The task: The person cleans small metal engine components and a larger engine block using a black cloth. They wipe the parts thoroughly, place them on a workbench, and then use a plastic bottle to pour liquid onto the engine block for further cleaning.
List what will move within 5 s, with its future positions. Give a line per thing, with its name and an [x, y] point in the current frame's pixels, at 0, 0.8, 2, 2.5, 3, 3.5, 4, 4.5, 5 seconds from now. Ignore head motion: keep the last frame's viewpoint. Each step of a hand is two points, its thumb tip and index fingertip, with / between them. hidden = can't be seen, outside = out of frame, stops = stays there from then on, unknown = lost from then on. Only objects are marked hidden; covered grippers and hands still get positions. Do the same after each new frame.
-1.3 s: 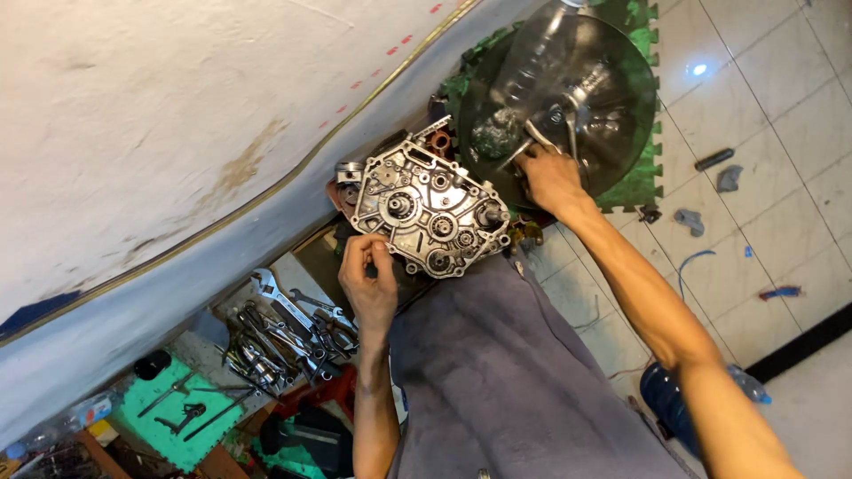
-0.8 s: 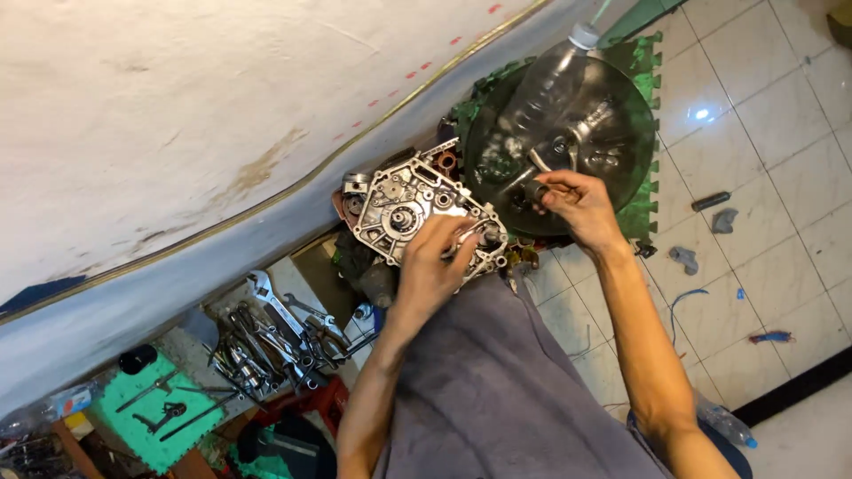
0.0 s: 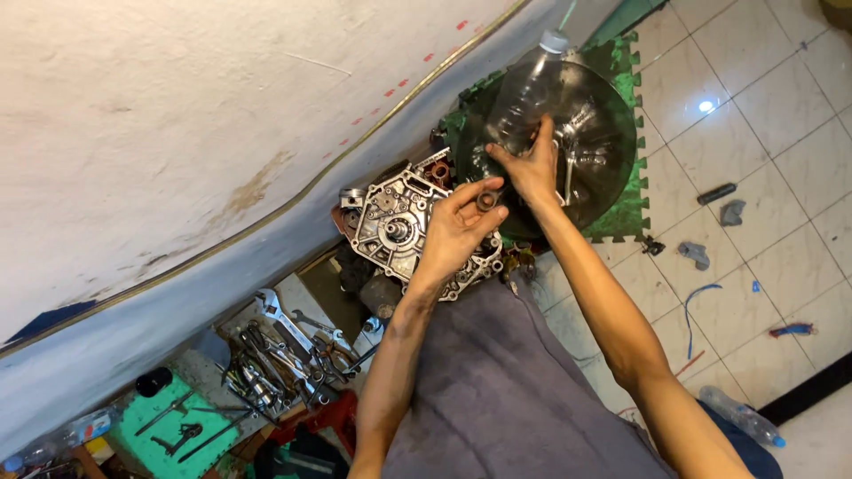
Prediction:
small metal bushing: [487, 201] [521, 160] [533, 180] [546, 175] [545, 180] [513, 173] [505, 177] [522, 185] [544, 199]
clear plastic squirt bottle: [524, 101] [652, 234] [658, 237] [658, 235] [657, 235] [689, 195] [569, 114] [534, 124] [557, 123]
left hand: [504, 213]/[502, 181] [525, 173]/[524, 142] [531, 163]/[537, 177] [544, 157]/[554, 176] [544, 171]/[550, 181] [527, 174]/[523, 173] [506, 186]/[507, 167] [510, 191]/[517, 169] [538, 201]/[547, 184]
right hand: [489, 147]/[532, 107] [650, 276]/[674, 221] [662, 280]/[679, 224] [663, 278]/[681, 222] [666, 276]/[678, 221] [635, 248]/[692, 194] [521, 153]/[568, 114] [520, 168]/[546, 142] [534, 217]/[544, 195]

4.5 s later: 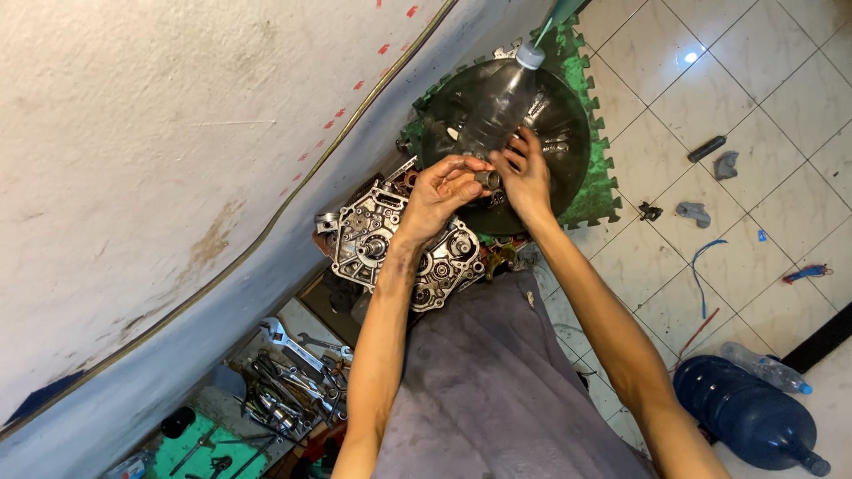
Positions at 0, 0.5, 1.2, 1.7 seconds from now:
small metal bushing: [489, 180] [512, 191] [495, 193] [495, 206]
left hand: [478, 187]/[482, 164] [505, 194]/[512, 176] [490, 193]/[498, 181] [480, 209]/[489, 187]
right hand: [492, 158]/[514, 128] [505, 210]/[510, 188] [528, 209]/[502, 189] [543, 199]/[553, 201]

